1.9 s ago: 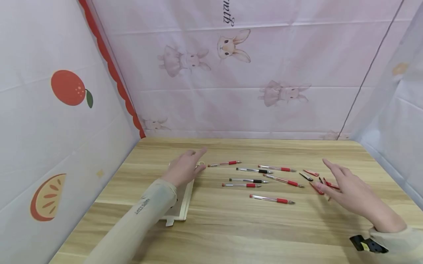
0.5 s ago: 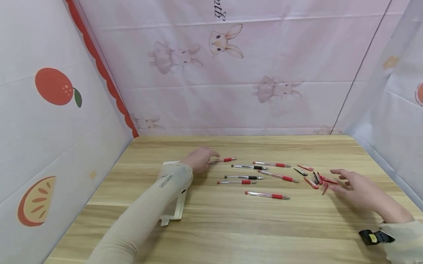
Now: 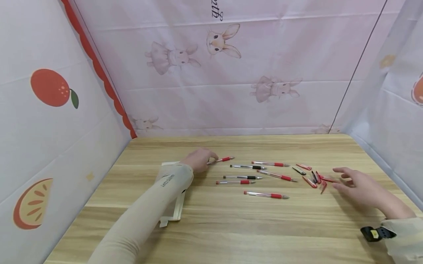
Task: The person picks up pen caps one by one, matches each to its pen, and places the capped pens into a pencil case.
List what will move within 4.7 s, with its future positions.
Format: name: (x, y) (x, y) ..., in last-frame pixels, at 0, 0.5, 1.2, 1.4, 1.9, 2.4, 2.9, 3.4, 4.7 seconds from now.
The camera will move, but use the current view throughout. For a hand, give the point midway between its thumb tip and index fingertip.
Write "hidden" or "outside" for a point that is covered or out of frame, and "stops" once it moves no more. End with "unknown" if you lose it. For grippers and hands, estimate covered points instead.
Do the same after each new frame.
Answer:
red gel pen: (219, 161) (219, 160) (218, 161) (217, 161) (215, 161) (214, 161) (211, 163) (209, 165) (206, 170)
left hand: (210, 162) (210, 163) (208, 163) (207, 163) (205, 162) (205, 163) (200, 165) (196, 167) (192, 172)
right hand: (330, 176) (330, 175) (320, 170) (317, 167) (308, 165) (304, 167) (304, 167) (303, 167) (307, 165)

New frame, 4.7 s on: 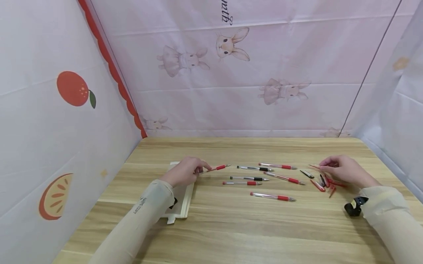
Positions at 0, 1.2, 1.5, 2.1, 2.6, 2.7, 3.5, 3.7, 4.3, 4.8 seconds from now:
red gel pen: (213, 169) (220, 176) (224, 180) (230, 184) (236, 187) stops
red pen cap: (317, 167) (286, 174) (278, 179) (265, 185) (259, 190) (259, 190) (256, 186) stops
left hand: (199, 172) (208, 178) (211, 180) (218, 183) (222, 185) (222, 186) (229, 186) stops
right hand: (316, 168) (287, 173) (279, 179) (267, 185) (259, 190) (258, 190) (258, 186) stops

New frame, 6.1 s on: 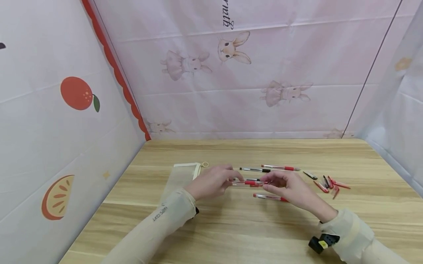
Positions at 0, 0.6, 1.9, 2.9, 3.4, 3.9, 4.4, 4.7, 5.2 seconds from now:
red gel pen: (241, 182) (232, 171) (224, 162) (226, 162) (230, 162) (233, 163) stops
red pen cap: (258, 183) (247, 171) (235, 162) (236, 161) (242, 162) (245, 162) stops
left hand: (233, 182) (224, 172) (217, 163) (217, 162) (223, 163) stops
right hand: (260, 184) (264, 183) (279, 182) (283, 183) (285, 182) stops

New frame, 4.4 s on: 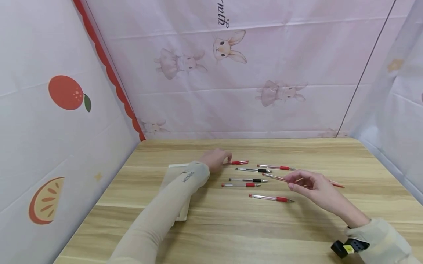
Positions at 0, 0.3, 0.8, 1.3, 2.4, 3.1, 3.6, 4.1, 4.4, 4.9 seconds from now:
left hand: (224, 163) (222, 163) (221, 163) (227, 171) (235, 185) (235, 184) (233, 184) (231, 184) (230, 184) (226, 184)
right hand: (283, 182) (282, 183) (284, 182) (295, 178) (326, 174) (332, 175) (330, 183) (327, 189) stops

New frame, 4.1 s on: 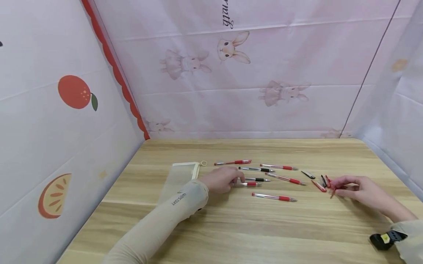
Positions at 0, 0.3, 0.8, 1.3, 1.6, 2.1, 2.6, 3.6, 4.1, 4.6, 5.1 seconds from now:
red gel pen: (243, 184) (242, 183) (239, 183) (236, 182) (233, 181) (228, 180) (225, 181) (223, 185) (223, 188) (225, 189) (229, 191)
red pen cap: (333, 193) (333, 193) (333, 194) (334, 195) (333, 197) (331, 198) (330, 200) (317, 195) (298, 193) (283, 193) (271, 192)
left hand: (234, 183) (232, 183) (228, 182) (225, 182) (223, 181) (217, 180) (215, 181) (212, 184) (213, 187) (215, 189) (218, 190)
right hand: (329, 189) (328, 190) (329, 192) (329, 193) (330, 195) (331, 197) (331, 198) (318, 197) (297, 194) (283, 194) (271, 193)

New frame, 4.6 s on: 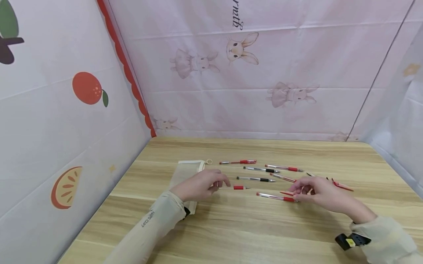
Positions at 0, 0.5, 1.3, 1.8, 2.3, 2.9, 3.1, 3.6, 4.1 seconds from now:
red gel pen: (230, 188) (234, 190) (240, 192) (242, 193) (242, 190) stops
red pen cap: (288, 194) (276, 192) (263, 194) (262, 195) (261, 192) (262, 190) stops
left hand: (220, 187) (223, 188) (230, 190) (232, 190) (234, 190) stops
right hand: (288, 194) (276, 193) (263, 196) (259, 197) (260, 193) (260, 192) stops

